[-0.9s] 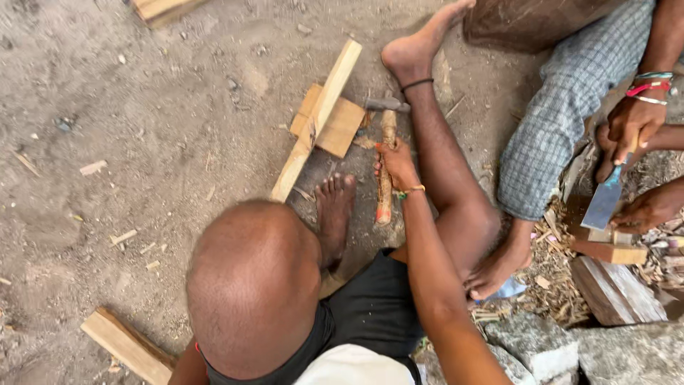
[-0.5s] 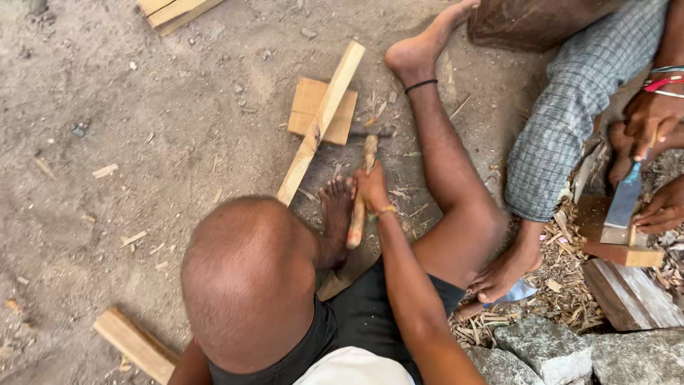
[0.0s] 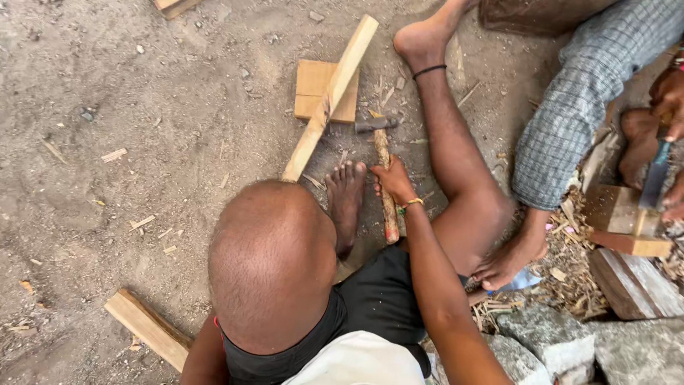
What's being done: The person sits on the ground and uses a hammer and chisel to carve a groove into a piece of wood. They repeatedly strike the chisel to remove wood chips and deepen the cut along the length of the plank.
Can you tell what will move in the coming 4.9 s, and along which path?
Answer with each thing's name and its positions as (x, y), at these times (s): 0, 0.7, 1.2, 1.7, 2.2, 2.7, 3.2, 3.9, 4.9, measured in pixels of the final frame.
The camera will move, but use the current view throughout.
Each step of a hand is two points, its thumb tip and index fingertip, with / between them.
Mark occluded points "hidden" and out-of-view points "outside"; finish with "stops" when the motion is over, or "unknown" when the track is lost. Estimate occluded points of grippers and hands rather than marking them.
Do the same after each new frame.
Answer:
wooden-handled hammer: (384, 169) (384, 173) (374, 178) (389, 174) (374, 168) (351, 170) (373, 128) (359, 132) (338, 164)
small thin metal chisel: hidden hidden hidden hidden (293, 135) (298, 135) (297, 137) (301, 133) (307, 145)
left hand: (356, 182)/(357, 168) (358, 184)/(359, 174) (358, 165)/(363, 158) (263, 154)/(267, 148) (289, 138)/(284, 142) (297, 134)/(292, 142) (297, 138)/(292, 148) (300, 139)/(295, 148) (306, 146)/(299, 157)
right hand: (372, 168)/(377, 166) (378, 169)/(377, 173) (371, 163)/(368, 170) (379, 178)/(380, 178) (364, 188)/(368, 176) (344, 192)/(355, 161) (351, 167)/(373, 146) (344, 173)/(363, 144) (339, 188)/(349, 165)

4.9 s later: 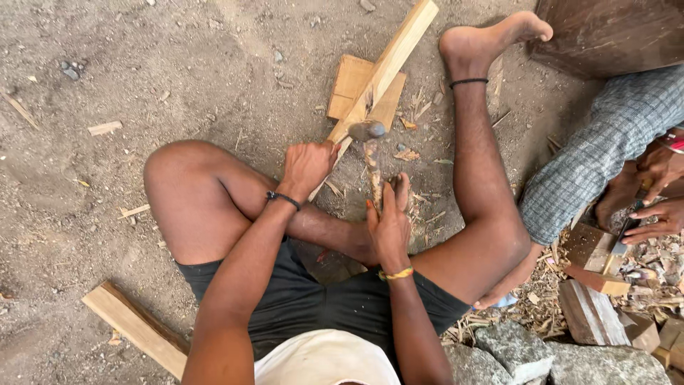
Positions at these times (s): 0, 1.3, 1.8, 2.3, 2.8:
wooden-handled hammer: (374, 176) (387, 175) (451, 177) (424, 174) (389, 169)
right hand: (371, 203)/(387, 181) (383, 199)/(405, 175) (422, 211)/(447, 191) (406, 211)/(431, 189) (380, 200)/(404, 179)

